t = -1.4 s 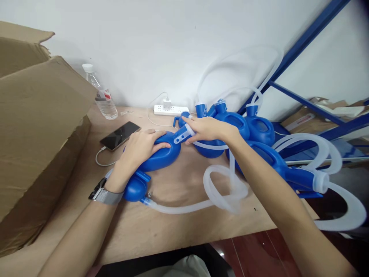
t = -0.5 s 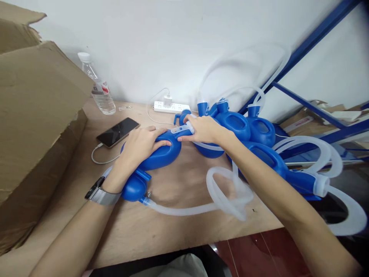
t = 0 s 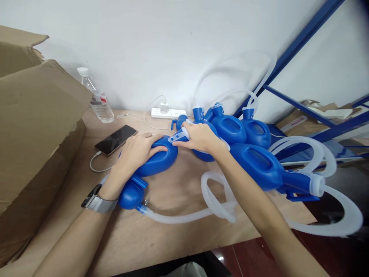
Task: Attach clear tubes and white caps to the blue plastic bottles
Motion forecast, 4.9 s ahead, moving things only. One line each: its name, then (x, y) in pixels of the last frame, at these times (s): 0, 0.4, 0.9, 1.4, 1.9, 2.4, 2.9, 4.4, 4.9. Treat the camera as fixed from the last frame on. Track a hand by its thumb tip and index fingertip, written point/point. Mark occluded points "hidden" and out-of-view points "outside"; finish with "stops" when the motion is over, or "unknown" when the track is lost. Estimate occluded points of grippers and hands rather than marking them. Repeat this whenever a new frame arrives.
large blue plastic bottle with handle: (150, 156) (151, 156) (153, 156) (155, 153) stops
white cap with perforated strap: (186, 133) (186, 133) (185, 133) (193, 131) (207, 128) (212, 124) (216, 120) (199, 130) (208, 132)
clear corrugated tube: (219, 199) (220, 198) (219, 198) (217, 189) (225, 182) (231, 177) (234, 182) (232, 212) (235, 208)
left hand: (166, 146)/(163, 135) (166, 147)/(163, 136) (166, 147)/(163, 136) (174, 142)/(173, 132) (212, 124)/(206, 125) (216, 117)/(217, 119) (228, 118)/(214, 119) (196, 129)/(193, 128) (195, 144)/(198, 132)
right hand: (173, 143)/(183, 131) (174, 140)/(183, 131) (174, 141)/(179, 121) (186, 141)/(187, 121) (199, 137)/(198, 117) (206, 127)/(203, 103) (201, 130)/(205, 99) (195, 141)/(185, 130) (212, 144)/(188, 121)

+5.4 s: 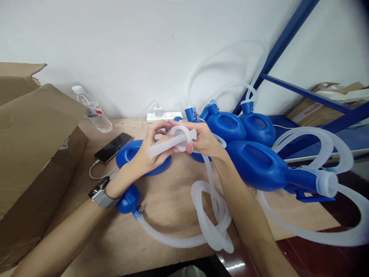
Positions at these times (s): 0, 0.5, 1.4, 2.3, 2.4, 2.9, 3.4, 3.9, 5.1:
white cap with perforated strap: (180, 138) (181, 139) (186, 141) (186, 139) (186, 139) (184, 139) (177, 135) (175, 136) (173, 136)
clear corrugated tube: (212, 215) (208, 215) (209, 195) (209, 193) (211, 194) (214, 198) (211, 199) stops
left hand: (176, 149)/(178, 142) (182, 155)/(182, 141) (188, 158)/(183, 136) (181, 154)/(183, 142) (178, 151)/(182, 141) (176, 148)/(184, 147) (172, 149)/(181, 149) (173, 151)/(179, 149) (175, 147)/(177, 147)
right hand: (184, 153)/(163, 125) (175, 154)/(163, 113) (180, 163)/(168, 118) unknown

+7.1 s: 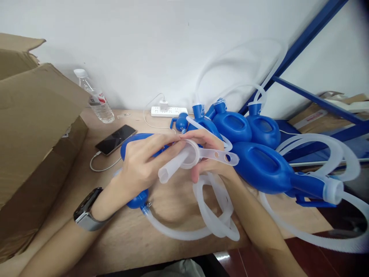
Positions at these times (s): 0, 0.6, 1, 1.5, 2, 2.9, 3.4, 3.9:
large blue plastic bottle with handle: (146, 150) (146, 150) (146, 150) (146, 150) (152, 153) (150, 156) stops
white cap with perforated strap: (189, 154) (185, 151) (183, 149) (182, 149) (201, 138) (191, 139) (188, 139) (188, 139)
clear corrugated tube: (216, 208) (211, 207) (209, 207) (215, 208) (228, 199) (224, 191) (222, 181) (225, 194)
left hand: (176, 152)/(188, 147) (176, 141)/(180, 138) (173, 139)/(179, 136) (169, 137)/(173, 137) (168, 158)/(166, 127) (166, 162)/(161, 140) (167, 163)/(166, 137) (171, 161)/(185, 130)
right hand: (189, 184)/(179, 138) (182, 181)/(176, 137) (181, 178)/(176, 135) (182, 176)/(174, 134) (190, 146)/(187, 123) (178, 151)/(177, 123) (171, 144)/(182, 136) (169, 155)/(180, 123)

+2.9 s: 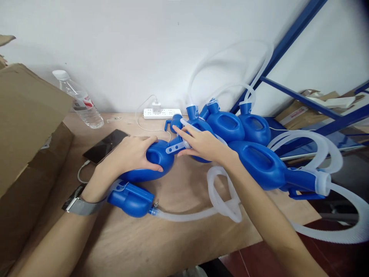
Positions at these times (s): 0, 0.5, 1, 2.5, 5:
large blue plastic bottle with handle: (145, 161) (144, 163) (146, 164) (146, 170) (193, 265)
white cap with perforated strap: (187, 142) (184, 142) (184, 143) (184, 145) (188, 166)
clear corrugated tube: (224, 194) (221, 184) (226, 197) (228, 175) (246, 171)
left hand: (162, 167)/(156, 144) (164, 168)/(161, 141) (167, 166)/(181, 133) (167, 169)/(185, 138) (192, 180)/(185, 160)
right hand: (175, 155)/(172, 126) (167, 148)/(177, 139) (165, 160)/(175, 126) (177, 155)/(184, 143) unknown

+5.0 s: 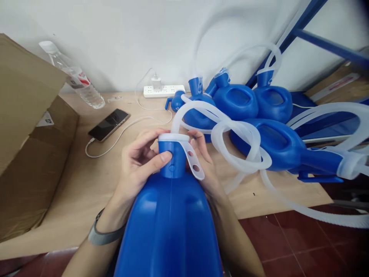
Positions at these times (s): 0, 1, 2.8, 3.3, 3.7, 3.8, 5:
large blue plastic bottle with handle: (170, 227) (169, 227) (184, 225) (198, 227) (211, 238) (206, 239) (207, 257)
white cap with perforated strap: (174, 138) (177, 146) (194, 136) (193, 143) (210, 156) (206, 159) (202, 185)
clear corrugated tube: (239, 145) (236, 142) (236, 146) (232, 147) (229, 141) (226, 141) (198, 140)
left hand: (177, 153)/(171, 133) (177, 158)/(173, 138) (186, 147)/(189, 128) (199, 153)/(195, 136) (212, 181)/(211, 145) (208, 183)/(211, 152) (212, 197)/(206, 184)

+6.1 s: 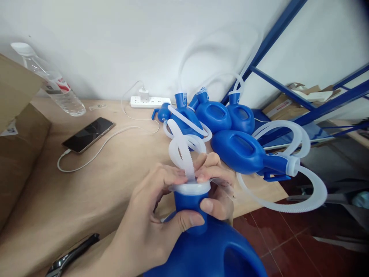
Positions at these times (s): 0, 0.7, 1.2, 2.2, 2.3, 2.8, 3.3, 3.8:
large blue plastic bottle with handle: (205, 252) (200, 245) (150, 224) (128, 189) (134, 180) (133, 185) (117, 182) (116, 164)
white cap with perforated strap: (192, 186) (196, 170) (166, 137) (124, 115) (122, 115) (126, 117) (123, 117) (114, 104)
clear corrugated tube: (184, 146) (181, 139) (163, 121) (170, 140) (163, 137) (142, 133) (90, 84) (76, 75)
small blue funnel cup with lid: (129, 245) (129, 245) (129, 245) (182, 214) (189, 211) stops
left hand: (203, 214)/(191, 187) (208, 216)/(187, 159) (163, 164)/(168, 131) (114, 126)/(126, 116) (118, 129)/(125, 115) (126, 140)/(127, 113) (131, 142)/(126, 114) (124, 132)/(115, 97)
right hand: (199, 207)/(198, 182) (203, 187)/(200, 170) (172, 159)/(172, 132) (204, 172)/(196, 169) (205, 165)/(194, 161) (145, 160)/(144, 124) (124, 160)/(122, 110) (134, 195)/(117, 104)

